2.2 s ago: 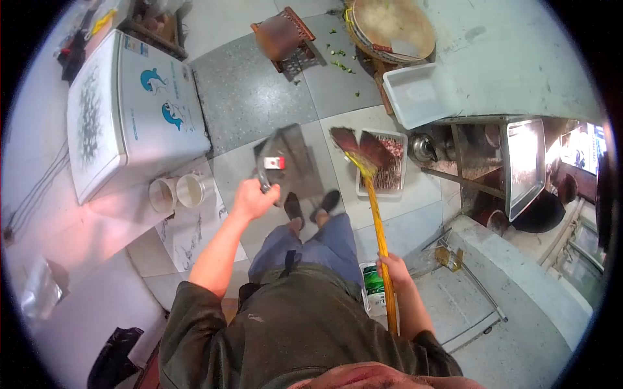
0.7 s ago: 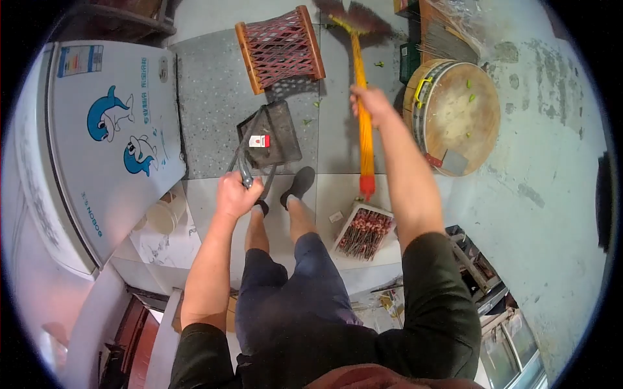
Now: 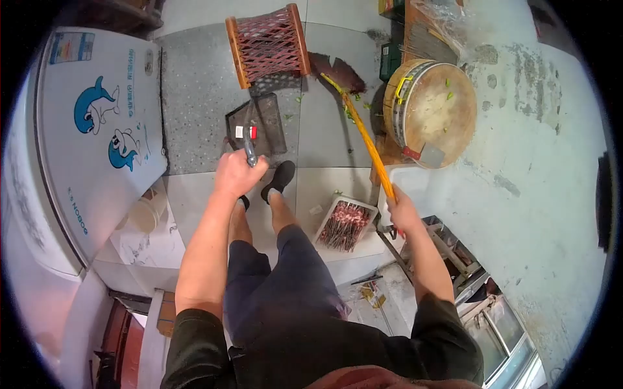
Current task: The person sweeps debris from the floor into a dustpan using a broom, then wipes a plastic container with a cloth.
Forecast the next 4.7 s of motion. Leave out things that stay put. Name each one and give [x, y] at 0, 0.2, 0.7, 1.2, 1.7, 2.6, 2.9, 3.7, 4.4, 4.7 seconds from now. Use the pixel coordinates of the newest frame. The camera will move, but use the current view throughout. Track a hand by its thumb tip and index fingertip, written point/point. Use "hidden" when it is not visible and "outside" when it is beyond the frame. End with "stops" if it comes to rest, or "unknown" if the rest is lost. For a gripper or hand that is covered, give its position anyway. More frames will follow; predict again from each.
yellow-handled broom: [358, 122] [373, 106] [371, 140] [364, 154] [358, 175] [359, 179] [379, 128] [378, 164] [349, 182] [338, 194]
dark long-handled dustpan: [255, 128] [255, 126] [238, 137] [244, 134] [257, 133] [274, 131] [269, 133] [274, 126] [285, 132] [291, 136]
green vegetable scraps: [349, 109] [349, 109] [349, 109] [345, 110] [342, 112] [360, 134] [360, 148] [360, 148] [313, 145] [305, 141]
left hand: [262, 156]/[250, 162] [272, 151]/[257, 157] [273, 154]/[264, 159] [275, 156]/[259, 159] [274, 155]/[259, 158] [286, 152]/[268, 154] [282, 153]/[264, 154] [294, 146]/[275, 146] [288, 148]/[269, 147] [287, 149]/[267, 148]
right hand: [390, 195]/[395, 182] [398, 178]/[401, 171] [383, 207]/[387, 197] [377, 218]/[375, 212] [367, 237]/[364, 233] [383, 260]/[376, 250] [390, 174]/[389, 172] [384, 215]/[382, 214] [374, 264]/[370, 256] [345, 253]/[340, 247]

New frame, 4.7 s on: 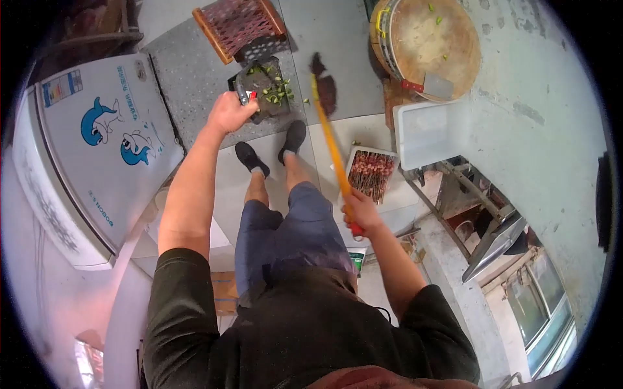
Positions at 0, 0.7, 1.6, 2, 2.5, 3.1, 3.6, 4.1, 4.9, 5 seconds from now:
yellow-handled broom: [329, 136] [291, 152] [332, 196] [326, 220] [323, 221] [319, 215] [316, 217] [342, 204] [378, 243] [398, 241]
dark long-handled dustpan: [259, 89] [262, 102] [288, 138] [290, 146] [293, 150] [293, 154] [265, 160] [208, 204] hidden outside
green vegetable scraps: [274, 90] [258, 92] [285, 115] [285, 121] [293, 124] [293, 126] [266, 128] [237, 104] outside outside
left hand: [256, 101]/[241, 107] [252, 102]/[237, 106] [277, 151]/[260, 144] [296, 165]/[279, 155] [299, 162]/[285, 150] [290, 160]/[278, 151] [235, 177]/[219, 166] [71, 224]/[67, 241] unknown
right hand: [347, 196]/[343, 192] [316, 205]/[308, 196] [319, 243]/[317, 235] [310, 269]/[310, 261] [314, 275]/[311, 265] [313, 267]/[309, 257] [317, 295]/[316, 282] [334, 253]/[330, 247] [300, 355]/[312, 348] [301, 346]/[317, 340]

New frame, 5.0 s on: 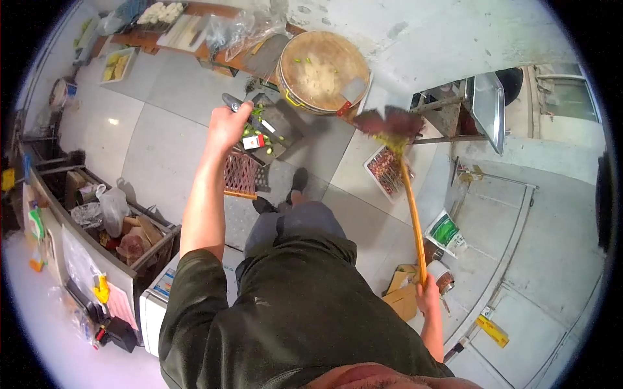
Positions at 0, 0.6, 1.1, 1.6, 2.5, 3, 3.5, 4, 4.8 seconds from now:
yellow-handled broom: [408, 190] [359, 106] [332, 137] [382, 130] [344, 155] [408, 137] [373, 150] [352, 107] [117, 86]
dark long-handled dustpan: [268, 130] [291, 104] [276, 106] [279, 113] [279, 117] [288, 122] [288, 118] [246, 103] [66, 173]
green vegetable scraps: [254, 123] [284, 91] [267, 95] [270, 102] [270, 106] [282, 109] [282, 106] [232, 103] [62, 174]
left hand: [249, 103]/[241, 120] [266, 77]/[258, 93] [257, 77]/[248, 93] [260, 92]/[253, 108] [262, 93]/[256, 107] [269, 97]/[262, 112] [259, 93]/[253, 109] [199, 100]/[198, 114] [59, 183]/[67, 187]
right hand: [419, 285]/[425, 274] [356, 163]/[362, 155] [366, 229]/[372, 212] [380, 206]/[389, 194] [371, 259]/[380, 242] [397, 210]/[408, 200] [382, 247]/[393, 231] [374, 214]/[382, 198] [143, 137]/[145, 125]

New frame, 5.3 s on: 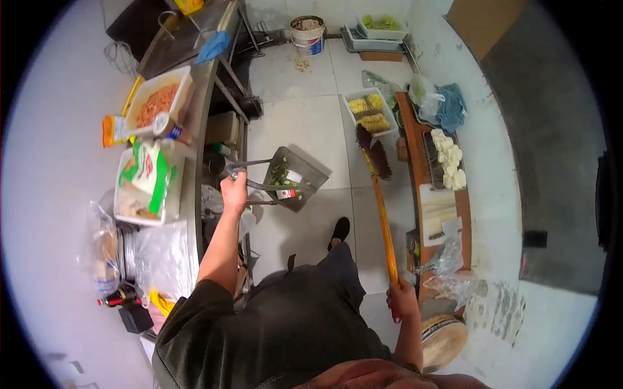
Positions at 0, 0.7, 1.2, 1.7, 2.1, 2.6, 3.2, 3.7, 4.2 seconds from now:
yellow-handled broom: [382, 209] [331, 67] [294, 21] [290, 11] [293, 15] [294, 24] [298, 27] [302, 28] [288, 24]
dark long-handled dustpan: [290, 178] [273, 52] [275, 32] [272, 28] [268, 26] [259, 29] [259, 35] stops
dirty white bucket: [308, 35] [308, 35] [308, 35] [310, 30] [324, 27] [328, 33] stops
green vegetable scraps: [279, 173] [265, 52] [269, 31] [266, 28] [262, 26] [255, 30] [256, 35] stops
left hand: [243, 172]/[245, 183] [254, 53]/[252, 63] [259, 34]/[256, 41] [255, 31]/[253, 37] [254, 29]/[254, 34] [252, 32]/[251, 37] [252, 38]/[251, 42] stops
right hand: [393, 287]/[392, 289] [355, 89]/[358, 92] [309, 28]/[313, 30] [298, 14]/[299, 16] [305, 16]/[305, 21] [302, 28]/[305, 32] [305, 32]/[307, 36] [311, 32]/[312, 37] [288, 30]/[288, 34]

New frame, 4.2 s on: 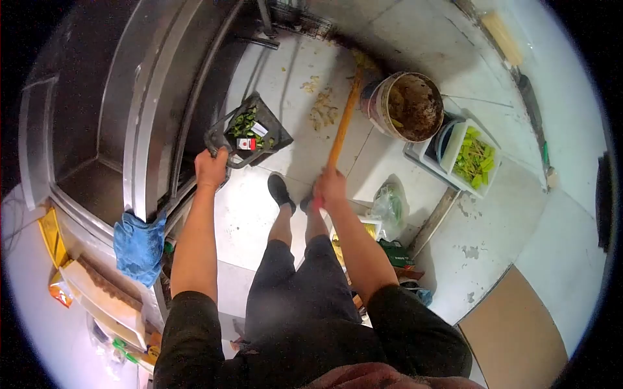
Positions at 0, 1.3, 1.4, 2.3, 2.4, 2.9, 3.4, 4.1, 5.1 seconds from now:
yellow-handled broom: [346, 117] [340, 107] [345, 101] [360, 108] [365, 105] [365, 104] [364, 112] [376, 112] [422, 81]
dark long-handled dustpan: [253, 130] [251, 129] [258, 127] [283, 124] [283, 125] [280, 126] [281, 124] [279, 123] [261, 128]
green vegetable scraps: [242, 124] [243, 122] [250, 121] [275, 118] [274, 119] [271, 120] [273, 118] [269, 118] [251, 125]
right hand: [329, 162]/[321, 170] [375, 174]/[378, 183] [381, 159]/[382, 169] [392, 173]/[391, 181] [393, 163]/[393, 172] [396, 161]/[395, 171] [397, 175]/[399, 183] [426, 182]/[434, 182] [506, 130]/[513, 127]

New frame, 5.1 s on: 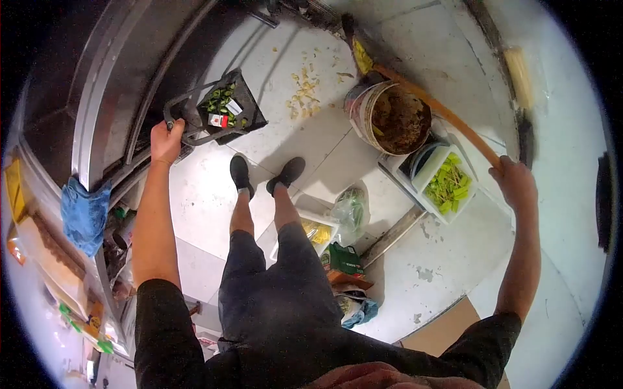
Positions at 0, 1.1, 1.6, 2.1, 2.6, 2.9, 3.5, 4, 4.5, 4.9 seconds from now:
yellow-handled broom: [419, 94] [451, 92] [456, 91] [456, 92] [409, 87] [361, 83] [357, 94] [353, 102] [346, 106] [343, 104]
dark long-handled dustpan: [228, 106] [203, 95] [194, 100] [193, 96] [206, 90] [212, 88] [241, 98] [243, 100] [240, 100] [235, 101]
green vegetable scraps: [218, 100] [193, 88] [187, 93] [184, 89] [196, 82] [203, 80] [231, 90] [234, 92] [230, 92] [226, 93]
right hand: [495, 170]/[504, 169] [543, 227]/[549, 222] [547, 246]/[553, 239] [545, 245]/[550, 244] [516, 221]/[515, 227] [436, 177]/[441, 188] [402, 166]/[406, 175] [379, 178]/[376, 190] [381, 183]/[382, 193] [374, 175]/[374, 185]

